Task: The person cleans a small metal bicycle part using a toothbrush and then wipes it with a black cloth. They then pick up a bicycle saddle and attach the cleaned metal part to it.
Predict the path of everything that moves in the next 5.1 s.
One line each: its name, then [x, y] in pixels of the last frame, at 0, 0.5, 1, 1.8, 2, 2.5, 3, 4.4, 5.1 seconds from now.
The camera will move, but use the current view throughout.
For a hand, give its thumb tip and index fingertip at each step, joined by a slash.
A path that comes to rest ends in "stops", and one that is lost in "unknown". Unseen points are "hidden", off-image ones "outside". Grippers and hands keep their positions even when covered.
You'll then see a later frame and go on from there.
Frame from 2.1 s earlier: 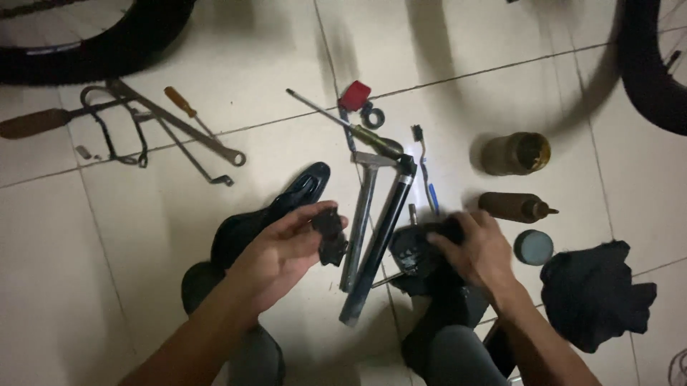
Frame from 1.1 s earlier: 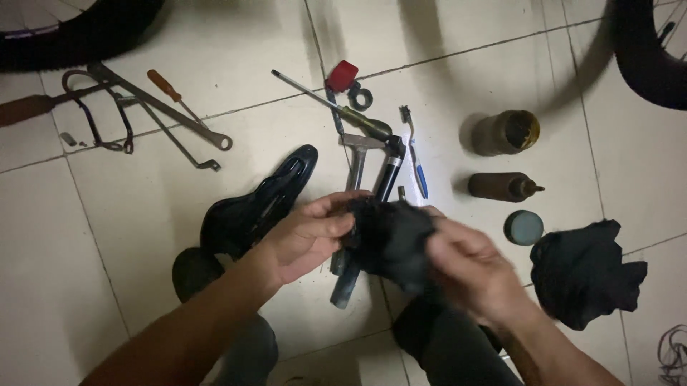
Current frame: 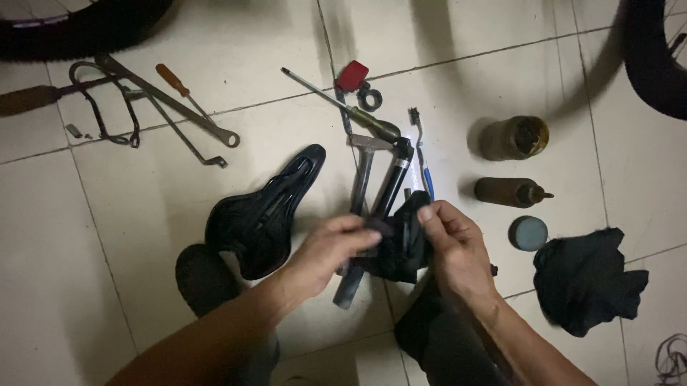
small black metal saddle clamp plate: hidden hidden hidden hidden [399, 226] hidden hidden hidden [386, 240]
black wiping cloth: [397, 241] [399, 242] [395, 243] [390, 241] [388, 248] [387, 245] [389, 248] [378, 248] [380, 256]
left hand: [382, 235]/[377, 228] [397, 255]/[387, 232] [382, 214]/[389, 209] [375, 224]/[382, 219] [378, 235]/[381, 229] [382, 226]/[386, 221] [382, 245]/[378, 220] [362, 208]/[377, 220] [359, 227]/[373, 231]
right hand: [424, 208]/[408, 221] [409, 223]/[404, 220] [412, 220]/[406, 222] [441, 238]/[417, 230] [416, 235]/[412, 217] [411, 220]/[407, 237] [409, 236]/[403, 208] [396, 242]/[386, 220] [405, 248]/[391, 224]

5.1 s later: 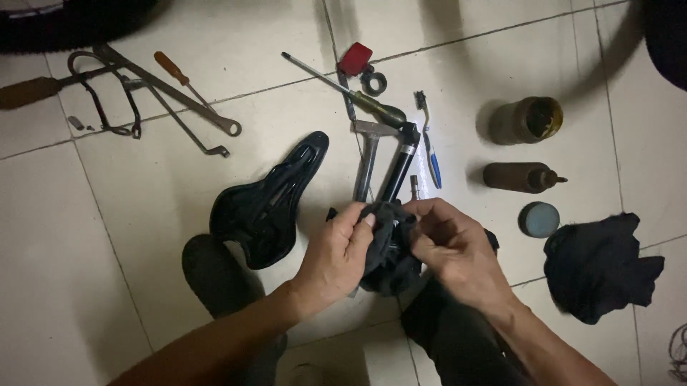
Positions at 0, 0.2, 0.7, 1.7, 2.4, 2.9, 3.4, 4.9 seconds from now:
black wiping cloth: [389, 247] [394, 245] [395, 245] [399, 234] [399, 237] [400, 232] [399, 229] [395, 230]
left hand: [367, 217]/[381, 221] [382, 229]/[394, 207] [380, 224]/[392, 227] [385, 218]/[396, 193] [384, 217]/[393, 212] [391, 229]/[392, 209] [385, 218]/[395, 200] [371, 224]/[383, 200]
right hand: [415, 239]/[401, 214] [421, 225]/[405, 210] [406, 230]/[398, 218] [417, 225]/[408, 212] [416, 214]/[405, 210] [415, 238]/[408, 219] [416, 234]/[419, 219] [414, 228]/[406, 206]

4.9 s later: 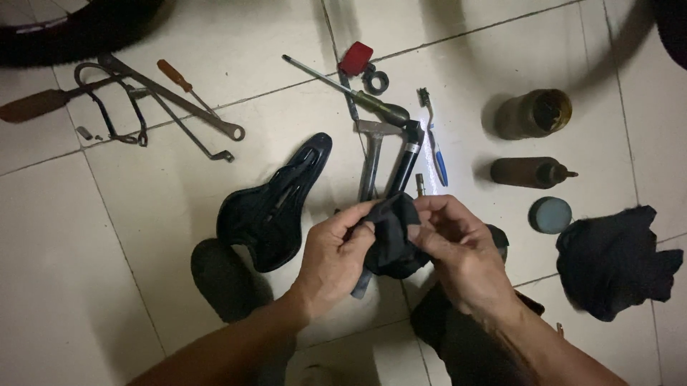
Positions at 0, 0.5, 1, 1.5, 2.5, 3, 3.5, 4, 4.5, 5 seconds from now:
small black metal saddle clamp plate: hidden hidden [401, 210] [398, 218] [389, 223] [390, 226] [378, 217] [387, 213] [392, 212] [395, 220]
black wiping cloth: [395, 235] [395, 236] [393, 238] [394, 242] [396, 238] [397, 238] [407, 233] [397, 245] [398, 246] [411, 237]
left hand: [371, 230]/[383, 205] [373, 230]/[384, 205] [361, 213]/[371, 202] [385, 235]/[377, 208] [388, 236]/[381, 217] [384, 236]/[385, 228] [391, 230]/[381, 218] [385, 211]/[384, 214] [390, 223]/[387, 223] [389, 234]/[392, 231]
right hand: [414, 233]/[406, 211] [407, 233]/[402, 204] [417, 227]/[407, 195] [412, 233]/[408, 206] [402, 232]/[404, 218] [389, 234]/[400, 222] [436, 208]/[439, 192] [399, 228]/[407, 215] [407, 232]/[413, 221] [432, 209]/[434, 201]

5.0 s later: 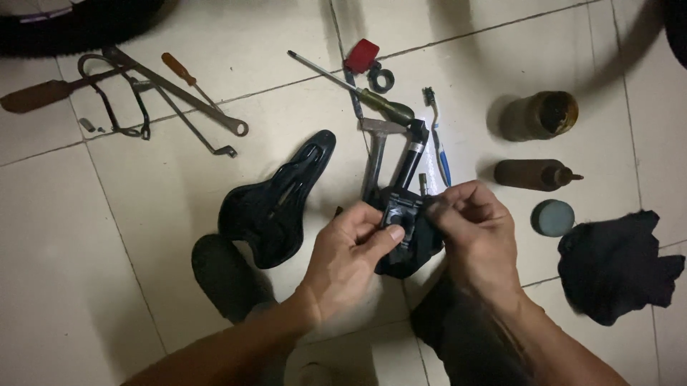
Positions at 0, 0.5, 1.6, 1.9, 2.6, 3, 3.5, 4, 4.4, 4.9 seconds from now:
small black metal saddle clamp plate: [400, 220] [393, 212] [396, 218] [395, 214] [378, 205] [378, 218] [375, 216] [391, 232] [376, 215] [408, 242]
black wiping cloth: [415, 238] [417, 232] [410, 234] [414, 239] [413, 232] [396, 243] [410, 237] [400, 234] [399, 235] [409, 233]
left hand: [394, 235]/[396, 231] [397, 221]/[390, 218] [392, 244]/[395, 235] [401, 229]/[389, 224] [384, 211]/[373, 204] [384, 237]/[366, 217] [397, 232]/[365, 221] [401, 239]/[385, 234] [401, 225]/[378, 223] [400, 266]/[400, 234]
right hand: [437, 210]/[439, 202] [446, 208]/[439, 188] [412, 218]/[409, 211] [422, 214]/[413, 197] [457, 233]/[441, 225] [390, 241]/[392, 216] [451, 200]/[414, 211] [413, 220]/[409, 224] [406, 242]/[406, 204] [423, 221]/[419, 212]

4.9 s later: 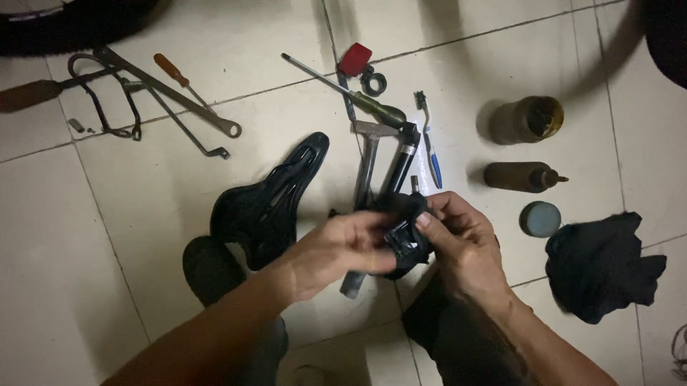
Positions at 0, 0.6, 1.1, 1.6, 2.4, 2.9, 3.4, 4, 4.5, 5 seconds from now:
small black metal saddle clamp plate: [403, 238] [392, 234] [395, 227] hidden hidden [401, 213] [403, 216] [412, 222] hidden hidden
black wiping cloth: [404, 229] [398, 236] [391, 236] [392, 239] [398, 235] [401, 233] stops
left hand: [395, 262]/[394, 230] [372, 224]/[382, 216] [372, 209]/[384, 207] [386, 225]/[387, 217] [383, 226]/[401, 203] [392, 237]/[389, 215] [391, 238]/[390, 218] [394, 237]/[391, 233] [398, 238]/[399, 226] [392, 220]/[390, 230]
right hand: [418, 217]/[413, 209] [413, 224]/[408, 210] [418, 218]/[408, 215] [406, 234]/[396, 224] [421, 213]/[418, 204] [401, 224]/[406, 192] [400, 231]/[405, 194] [425, 226]/[411, 199] [430, 229]/[422, 203] [419, 235]/[425, 197]

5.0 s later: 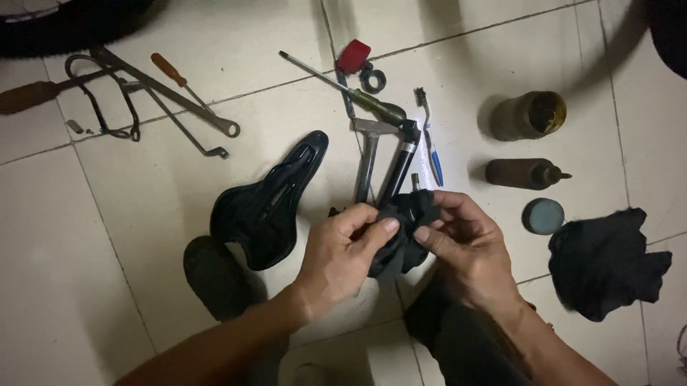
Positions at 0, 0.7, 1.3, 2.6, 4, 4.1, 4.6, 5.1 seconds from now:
small black metal saddle clamp plate: hidden [408, 224] hidden [400, 221] [456, 199] stops
black wiping cloth: [403, 232] [404, 231] [399, 233] [384, 237] [365, 232] [368, 232] [308, 208] [330, 197]
black bicycle saddle: [267, 202] [267, 202] [267, 202] [267, 202] [267, 206] [264, 207] [286, 197] [304, 194]
left hand: [393, 221]/[391, 231] [407, 239]/[387, 197] [406, 232]/[397, 207] [391, 243]/[396, 219] [254, 229]/[250, 211] [254, 231]/[253, 210] [278, 228]/[278, 192] [329, 208]/[316, 171]
right hand: [420, 237]/[426, 198] [427, 223]/[431, 199] [434, 216]/[431, 198] [405, 247]/[397, 202] [379, 244]/[390, 203] [395, 240]/[390, 224] [316, 258]/[332, 202] [312, 272]/[319, 194]

